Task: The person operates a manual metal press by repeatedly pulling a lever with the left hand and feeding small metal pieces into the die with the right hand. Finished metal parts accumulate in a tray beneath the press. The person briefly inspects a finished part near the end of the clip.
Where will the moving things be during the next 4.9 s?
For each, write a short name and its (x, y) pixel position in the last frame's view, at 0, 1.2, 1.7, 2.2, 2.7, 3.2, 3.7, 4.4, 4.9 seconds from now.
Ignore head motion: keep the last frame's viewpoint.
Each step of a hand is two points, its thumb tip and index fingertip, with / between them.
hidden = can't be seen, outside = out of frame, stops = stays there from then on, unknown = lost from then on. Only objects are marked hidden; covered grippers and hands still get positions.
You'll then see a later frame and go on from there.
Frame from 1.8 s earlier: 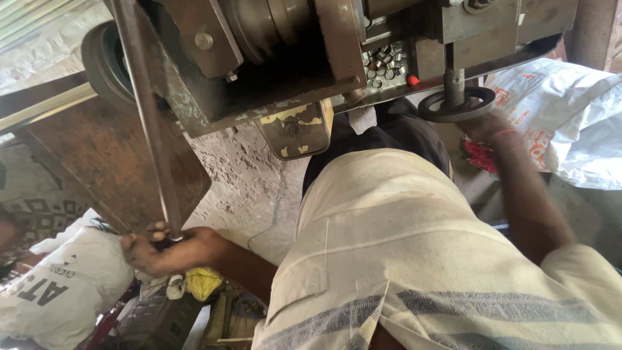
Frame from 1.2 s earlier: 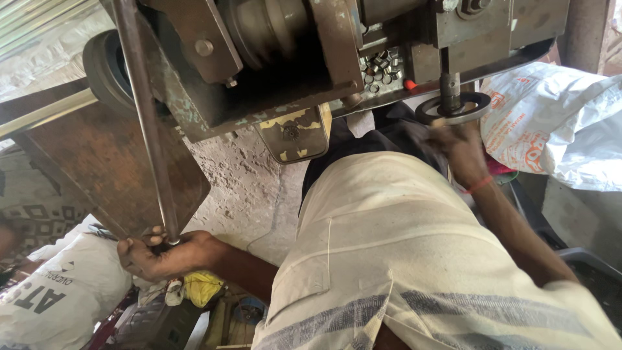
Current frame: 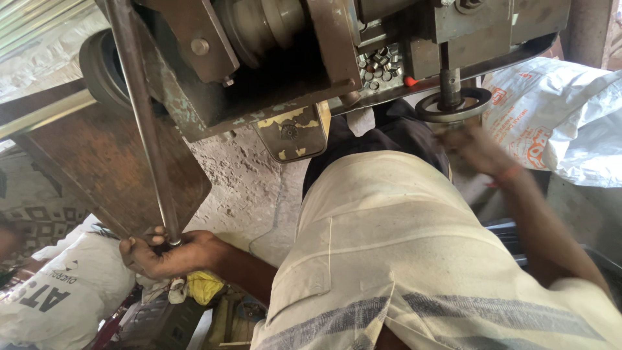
long steel lever: (146, 120) (140, 113) (123, 102) (119, 101) (126, 103) (125, 102) (127, 102) (121, 103) (130, 106)
right hand: (448, 134)/(441, 135) (516, 87)/(472, 97) (454, 105)/(439, 121) (425, 141)/(430, 147) (427, 127)/(420, 120) (479, 99)/(452, 112) (507, 89)/(472, 118) (420, 129)/(424, 133) (441, 120)/(436, 120)

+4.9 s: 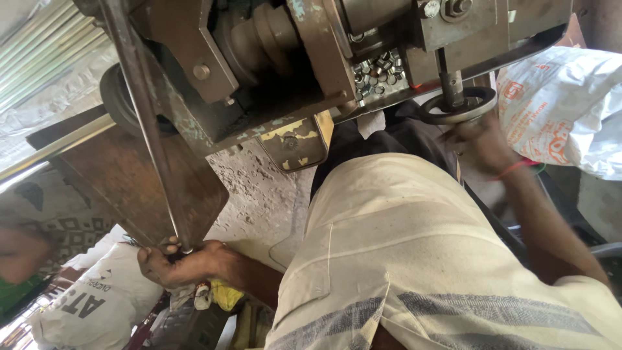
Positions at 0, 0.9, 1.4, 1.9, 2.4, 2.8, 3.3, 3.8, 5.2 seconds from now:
long steel lever: (149, 129) (143, 127) (136, 128) (132, 121) (141, 126) (141, 127) (142, 129) (142, 129) (148, 130)
right hand: (452, 120)/(448, 120) (517, 76)/(483, 108) (447, 110)/(452, 112) (443, 111)/(441, 97) (442, 118)/(444, 107) (512, 88)/(473, 100) (463, 108)/(451, 121) (444, 140)/(439, 139) (521, 76)/(487, 106)

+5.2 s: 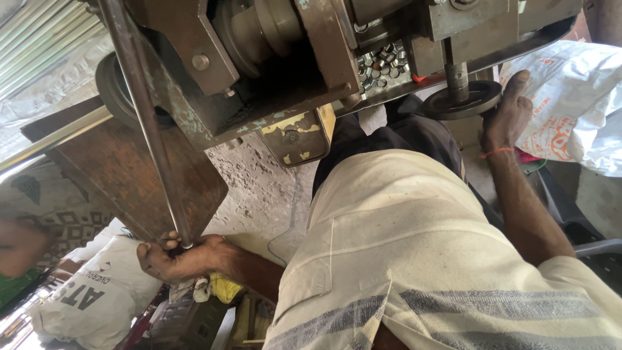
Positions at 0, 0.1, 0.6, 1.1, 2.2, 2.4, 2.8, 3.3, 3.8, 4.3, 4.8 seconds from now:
long steel lever: (149, 124) (149, 125) (148, 126) (148, 126) (149, 127) (152, 129) (152, 127) (151, 127) (155, 129) (161, 129) (180, 148)
left hand: (153, 248)/(141, 243) (155, 248)/(144, 242) (155, 249)/(143, 244) (153, 251)/(142, 248) (153, 251)/(142, 244) (155, 247)/(144, 243) (155, 250)/(145, 245) (157, 252)/(144, 246) (156, 251)/(147, 244) (159, 250)/(149, 244) (167, 254)/(164, 240)
right hand: (526, 73)/(491, 103) (525, 78)/(494, 116) (477, 110)/(470, 113) (443, 115)/(439, 109) (529, 74)/(490, 102) (436, 118)/(441, 112) (461, 135)/(452, 130) (425, 123)/(429, 125) (465, 104)/(451, 114) (534, 73)/(492, 95) (472, 105)/(466, 112)

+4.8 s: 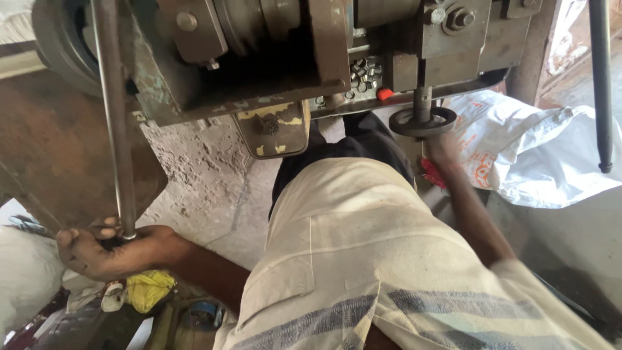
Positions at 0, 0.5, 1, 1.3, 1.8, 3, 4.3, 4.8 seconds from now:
long steel lever: (116, 113) (123, 110) (111, 110) (112, 110) (107, 107) (103, 100) (102, 103) (109, 101)
left hand: (75, 244)/(72, 226) (103, 225)/(102, 225) (69, 244)/(75, 225) (70, 240)/(69, 224) (67, 239)/(61, 225) (61, 241)/(54, 227) (64, 237)/(54, 228) (93, 236)/(80, 232)
right hand: (423, 127)/(416, 132) (407, 129)/(403, 122) (404, 128)/(408, 121) (468, 116)/(434, 120) (472, 110)/(440, 127) (419, 134)/(412, 127) (406, 124)/(403, 129) (411, 133)/(411, 128)

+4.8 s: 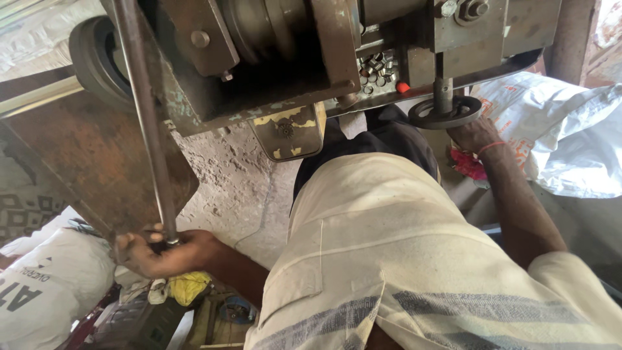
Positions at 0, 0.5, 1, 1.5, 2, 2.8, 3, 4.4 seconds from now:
left hand: (142, 240)/(131, 237) (116, 241)/(107, 233) (118, 241)/(109, 231) (119, 240)/(110, 233) (138, 246)/(135, 236) (120, 243)/(110, 236) stops
right hand: (438, 124)/(438, 119) (431, 125)/(431, 118) (503, 94)/(463, 109) (414, 126)/(420, 122) (430, 123)/(430, 115) (460, 116)/(442, 122) (502, 104)/(463, 115) (419, 135)/(415, 133)

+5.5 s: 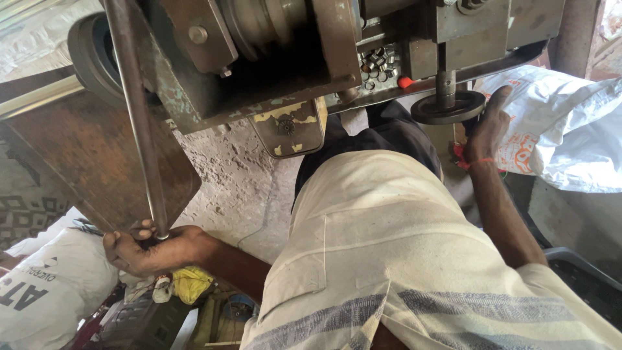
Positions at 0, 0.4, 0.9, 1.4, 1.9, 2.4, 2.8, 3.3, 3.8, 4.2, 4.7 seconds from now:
left hand: (121, 240)/(110, 232) (120, 240)/(110, 233) (134, 245)/(123, 235) (119, 241)/(110, 234) (118, 242)/(111, 235) (123, 241)/(112, 235) (128, 241)/(115, 234) (119, 239)/(111, 233) stops
right hand: (514, 93)/(482, 127) (450, 108)/(456, 103) (435, 118)/(428, 113) (428, 122)/(430, 113) (503, 91)/(468, 108) (413, 123)/(416, 128) (433, 145)/(427, 138) (435, 128)/(428, 126) (487, 104)/(458, 110) (513, 87)/(481, 119) (465, 109)/(458, 113)

